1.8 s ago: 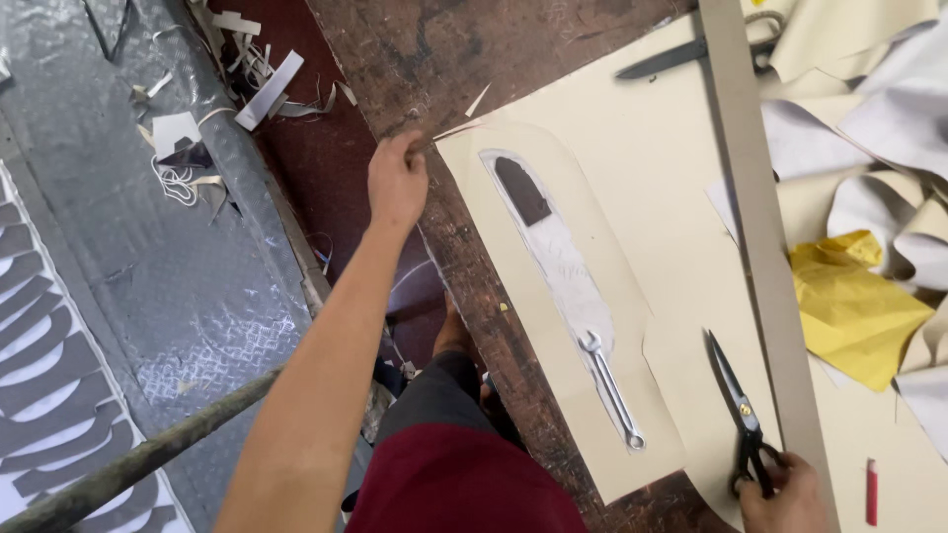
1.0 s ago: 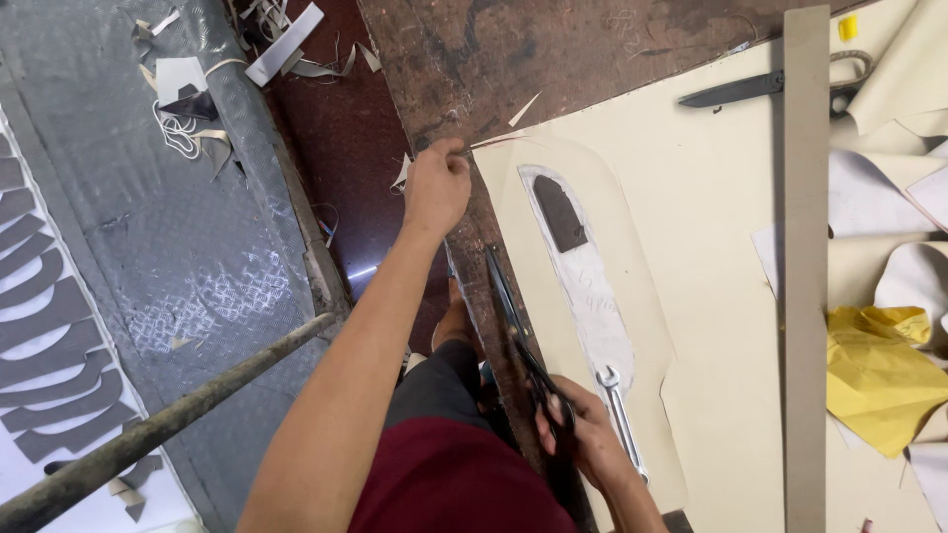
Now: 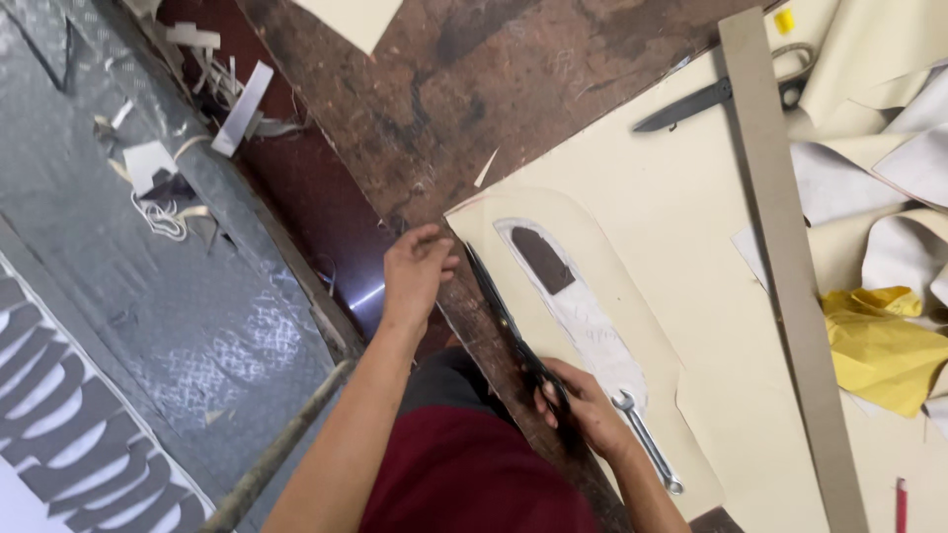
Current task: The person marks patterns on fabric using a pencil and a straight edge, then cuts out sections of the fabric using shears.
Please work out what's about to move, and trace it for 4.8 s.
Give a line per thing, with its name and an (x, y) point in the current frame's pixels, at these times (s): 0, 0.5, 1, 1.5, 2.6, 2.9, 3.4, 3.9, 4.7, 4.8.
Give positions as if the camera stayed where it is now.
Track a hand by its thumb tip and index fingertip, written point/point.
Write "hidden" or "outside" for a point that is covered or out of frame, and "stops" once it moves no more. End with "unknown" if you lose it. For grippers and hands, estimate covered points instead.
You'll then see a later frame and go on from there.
black tailor's shears: (511, 333) (503, 342) (490, 329) (474, 326) (480, 310) (492, 329) (490, 320) (500, 337) (482, 305) (483, 304)
cut cream fabric panel: (573, 348) (566, 353) (559, 350) (542, 343) (552, 337) (553, 340) (552, 339) (554, 340) (552, 331) (552, 329)
left hand: (445, 240)/(437, 227) (445, 231)/(437, 215) (441, 225)/(430, 207) (440, 229)/(431, 208) (424, 225)/(410, 194) (435, 222)/(416, 205) (445, 226)/(426, 207) (458, 237)/(438, 212) (430, 224)/(411, 193) (429, 222)/(410, 191)
right hand: (543, 380)/(524, 367) (536, 389)/(520, 372) (527, 387)/(513, 370) (513, 390)/(501, 374) (518, 366)/(505, 351) (539, 383)/(517, 378) (530, 374)/(514, 361) (542, 390)/(522, 377) (519, 360)/(506, 348) (519, 362)/(506, 348)

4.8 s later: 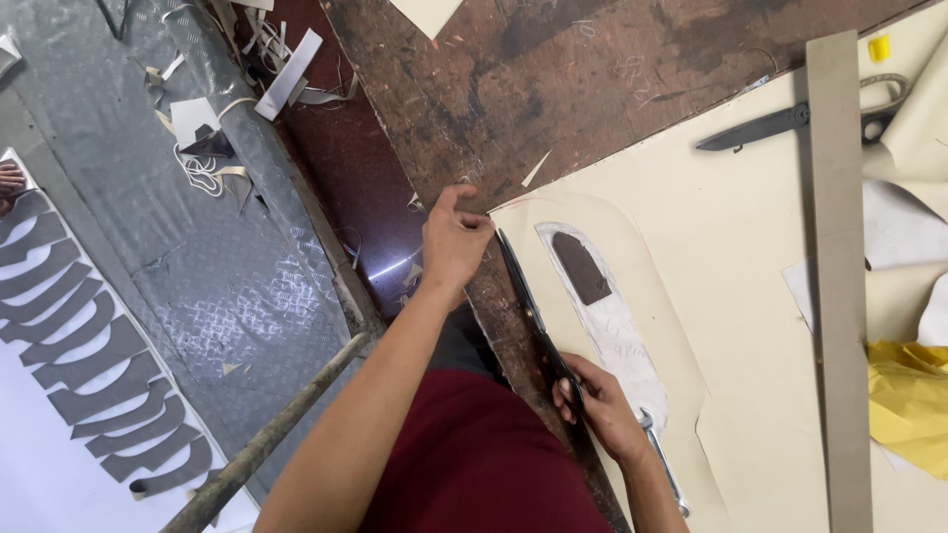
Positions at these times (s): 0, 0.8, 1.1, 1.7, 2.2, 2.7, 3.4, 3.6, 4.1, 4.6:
black tailor's shears: (535, 318) (533, 315) (529, 309) (529, 313) (775, 405) (792, 443) (779, 412) stops
silver wrench: (665, 463) (665, 463) (665, 463) (665, 463) (665, 463) (665, 463) (676, 468) (820, 502) (851, 488) (851, 488)
dark flat stone weight: (581, 266) (581, 266) (581, 266) (581, 266) (581, 266) (584, 273) (723, 233) (729, 230) (731, 205) (731, 205)
red pencil: outside outside outside outside outside outside outside outside outside (787, 461)
cut cream fabric panel: (597, 348) (597, 351) (596, 352) (594, 376) stops
left hand: (488, 224)/(472, 189) (486, 229)/(470, 194) (486, 228)/(469, 194) (473, 235)/(462, 203) (457, 257)/(456, 237) (580, 306)/(610, 269) (723, 258)/(749, 234) (730, 264)/(771, 229) (624, 419)/(610, 338) (576, 355)/(564, 305)
right hand: (560, 377)/(546, 359) (554, 374)/(543, 352) (550, 368)/(541, 346) (559, 377)/(549, 354) (736, 470)/(759, 445) (737, 508)/(777, 493) (688, 515)/(681, 495) outside/(824, 524) outside (841, 481)/(839, 464)

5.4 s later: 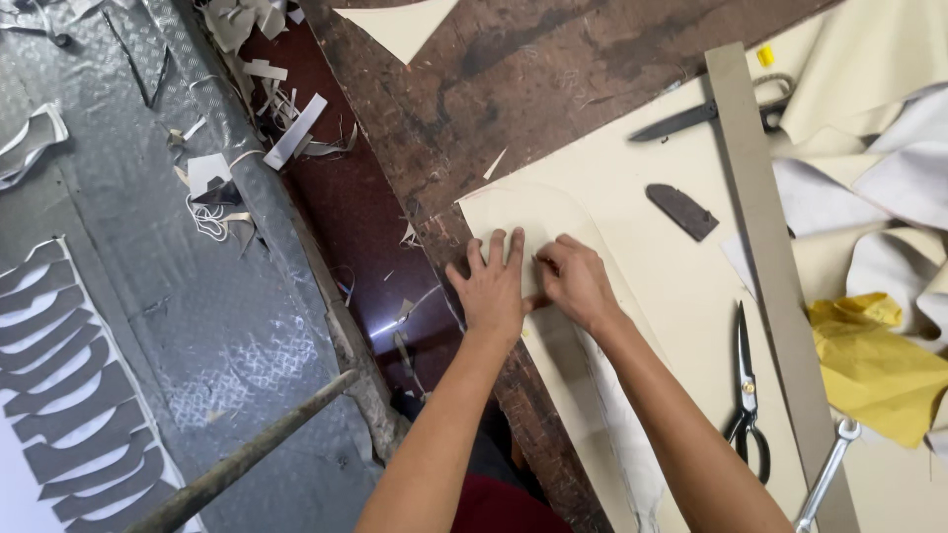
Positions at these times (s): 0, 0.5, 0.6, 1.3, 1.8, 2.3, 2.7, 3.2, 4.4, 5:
long white pattern piece: (616, 407) (616, 407) (616, 407) (616, 407) (616, 407) (616, 407) (616, 407) (616, 407) (706, 373) (692, 371)
red pencil: (542, 261) (539, 256) (553, 243) (589, 252) (584, 262) (578, 268) (573, 273) (571, 259) hidden outside
left hand: (532, 309)/(517, 233) (543, 304)/(512, 230) (545, 305)/(512, 231) (549, 305)/(518, 231) (546, 307)/(518, 228) (520, 314)/(519, 236) (544, 318)/(517, 235) (543, 324)/(516, 239) (702, 318)/(703, 301) (631, 502)/(660, 465)
right hand: (546, 260)/(540, 255) (544, 252)/(538, 248) (552, 246)/(546, 243) (578, 250)/(574, 245) (579, 273)/(552, 246) (548, 287)/(538, 251) (557, 286)/(545, 250) (555, 287)/(547, 245) outside outside/(666, 515)

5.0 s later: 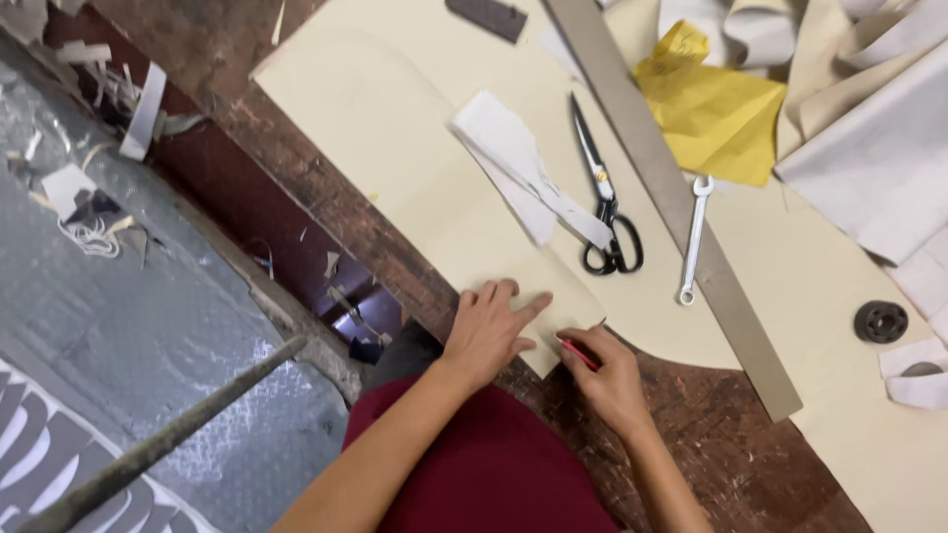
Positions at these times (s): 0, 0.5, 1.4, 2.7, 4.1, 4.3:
long white pattern piece: (518, 166) (518, 166) (518, 166) (518, 166) (436, 117) (359, 77)
red pencil: (579, 354) (573, 349) (568, 348) (591, 390) (492, 128) (408, 104)
left hand: (528, 332)/(543, 287) (539, 348)/(563, 284) (539, 360)/(565, 290) (534, 361)/(564, 289) (401, 106)/(436, 61) (366, 71)/(404, 25)
right hand: (566, 350)/(564, 332) (564, 356)/(560, 342) (565, 340)/(563, 333) (582, 383)/(581, 372) (467, 134)/(466, 120) (430, 47)/(412, 68)

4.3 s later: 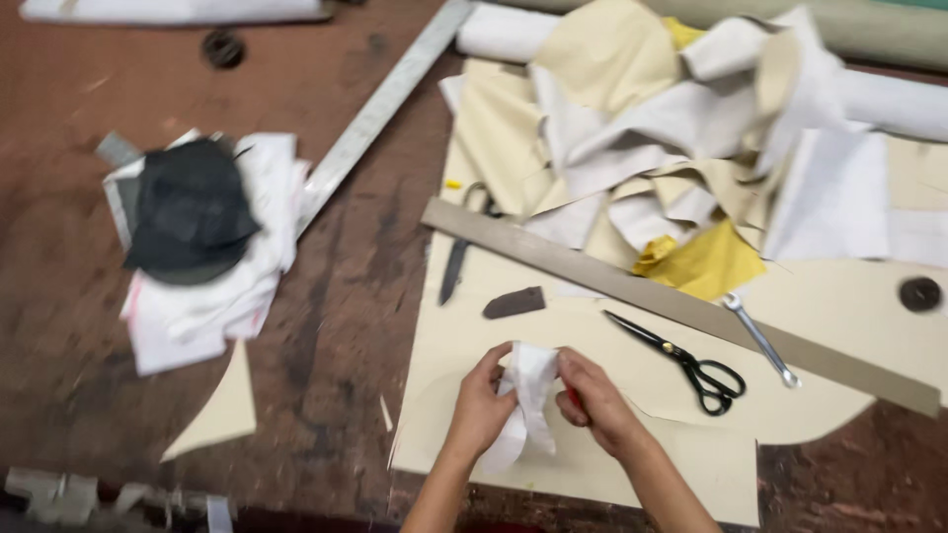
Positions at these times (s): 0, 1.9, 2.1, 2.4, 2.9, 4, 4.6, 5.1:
long white pattern piece: (526, 400) hidden hidden hidden hidden outside outside outside
red pencil: (573, 398) hidden hidden hidden hidden outside outside outside
left hand: (524, 392)/(518, 344) (430, 406)/(411, 389) (397, 427)/(380, 414) (326, 461)/(314, 450) (70, 484)/(68, 471) outside outside outside

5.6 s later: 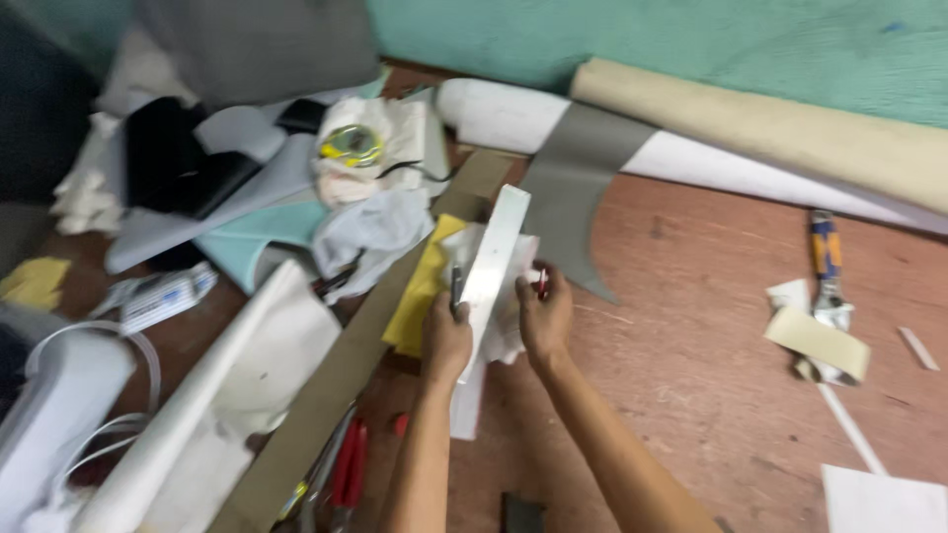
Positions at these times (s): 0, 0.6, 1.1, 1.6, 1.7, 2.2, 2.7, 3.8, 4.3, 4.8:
long white pattern piece: (501, 303) (480, 246) hidden hidden hidden hidden hidden hidden hidden hidden
red pencil: (541, 283) (669, 519) hidden hidden hidden hidden hidden hidden hidden hidden
black pen: (456, 292) (475, 273) hidden hidden hidden hidden hidden hidden hidden hidden
left hand: (463, 305)/(454, 299) (474, 295)/(459, 294) (751, 524)/(745, 498) outside outside unknown
right hand: (522, 281)/(536, 266) (670, 517)/(669, 488) outside outside outside unknown

